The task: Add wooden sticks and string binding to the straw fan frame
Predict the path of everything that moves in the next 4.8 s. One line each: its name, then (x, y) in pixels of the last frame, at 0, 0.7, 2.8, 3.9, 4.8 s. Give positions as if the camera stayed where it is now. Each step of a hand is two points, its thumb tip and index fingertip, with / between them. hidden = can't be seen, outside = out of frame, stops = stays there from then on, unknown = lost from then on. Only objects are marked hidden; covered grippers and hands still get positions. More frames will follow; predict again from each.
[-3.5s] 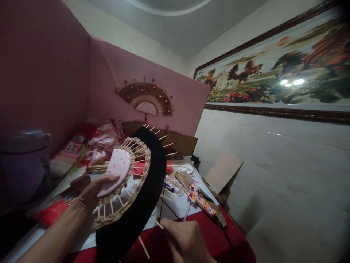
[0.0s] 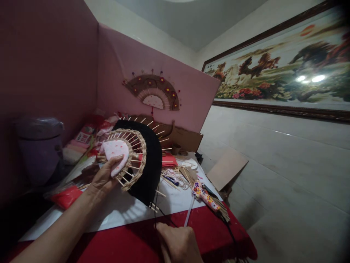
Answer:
right hand: (163, 237)/(156, 231) (164, 245)/(155, 227) (158, 224)/(152, 201) (159, 199)/(160, 206) (160, 190)/(157, 196)

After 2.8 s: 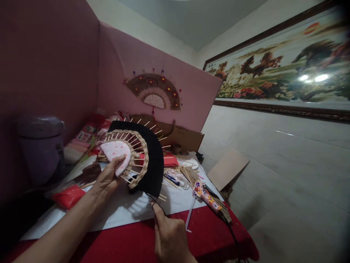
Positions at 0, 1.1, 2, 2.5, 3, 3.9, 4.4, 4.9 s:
straw fan with black yarn band and wooden sticks: (135, 155) hidden (134, 150) (136, 151) (137, 153) (143, 164) (145, 169) (146, 171)
right hand: (159, 224)/(153, 201) (160, 199)/(161, 206) (161, 190)/(159, 196) (170, 187)/(165, 192) (178, 184)/(178, 187) (179, 178)/(176, 178) (177, 176)/(177, 179) (176, 177)/(174, 184)

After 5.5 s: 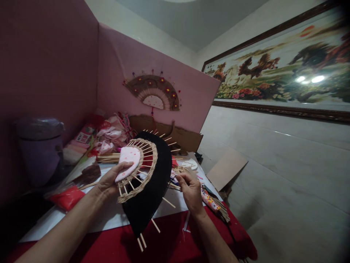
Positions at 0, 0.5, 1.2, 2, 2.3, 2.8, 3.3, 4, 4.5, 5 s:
straw fan with black yarn band and wooden sticks: (145, 172) (145, 172) (146, 171) (146, 174) (146, 174) (146, 178) (147, 182) (142, 162) (131, 149) (132, 136)
left hand: (134, 166)/(137, 163) (134, 166)/(137, 164) (134, 166)/(137, 164) (135, 167)/(138, 166) (134, 167)/(138, 165) (135, 169)/(139, 166) (135, 171)/(139, 168) (131, 163)/(133, 158) (128, 155)/(130, 152) (137, 149)/(143, 147)
right hand: (178, 176)/(175, 180) (179, 176)/(176, 181) (187, 179)/(184, 180) (183, 175)/(180, 174) (183, 176)/(180, 175) (185, 172)/(182, 172) (183, 171)/(182, 175) (172, 178)/(173, 177) (160, 187)/(160, 190) (151, 176)/(150, 182)

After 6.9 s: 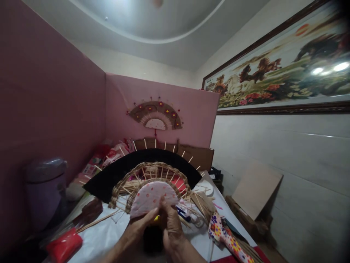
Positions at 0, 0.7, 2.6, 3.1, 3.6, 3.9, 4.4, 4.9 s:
straw fan with black yarn band and wooden sticks: (149, 179) (173, 169) (200, 164) (197, 164) (196, 166) stops
ball of black yarn: (153, 238) (156, 240) hidden (130, 171) (114, 220) (101, 226) (119, 198) (132, 177)
right hand: (163, 198)/(160, 196) (188, 183)/(186, 178) (211, 180)/(209, 178) (208, 180)/(208, 176) (208, 180)/(207, 178) stops

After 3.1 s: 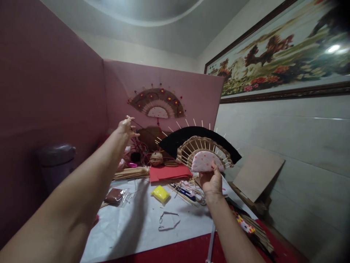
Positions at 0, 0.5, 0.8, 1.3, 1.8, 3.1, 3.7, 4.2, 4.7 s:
ball of black yarn: (135, 157) (124, 198) (113, 204) (127, 181) (137, 162) (145, 160) (145, 160) (143, 161) (140, 187)
left hand: (130, 111)/(136, 117) (154, 153)/(152, 160) (147, 187)/(141, 192) (134, 204)/(131, 203) (139, 140)/(140, 149) (148, 163)/(144, 165) (142, 135)/(144, 138) (137, 106)/(139, 107) (150, 138)/(143, 144)

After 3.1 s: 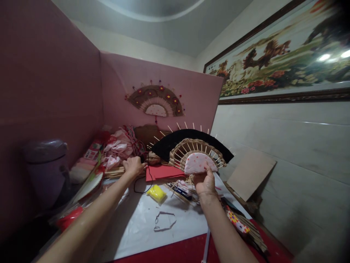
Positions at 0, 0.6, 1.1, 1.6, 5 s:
ball of black yarn: (142, 159) (141, 159) (139, 160) (136, 187) (135, 158)
left hand: (145, 162)/(141, 164) (140, 133)/(141, 136) (136, 102)/(137, 104) (148, 136)/(140, 142) (131, 162)/(134, 152)

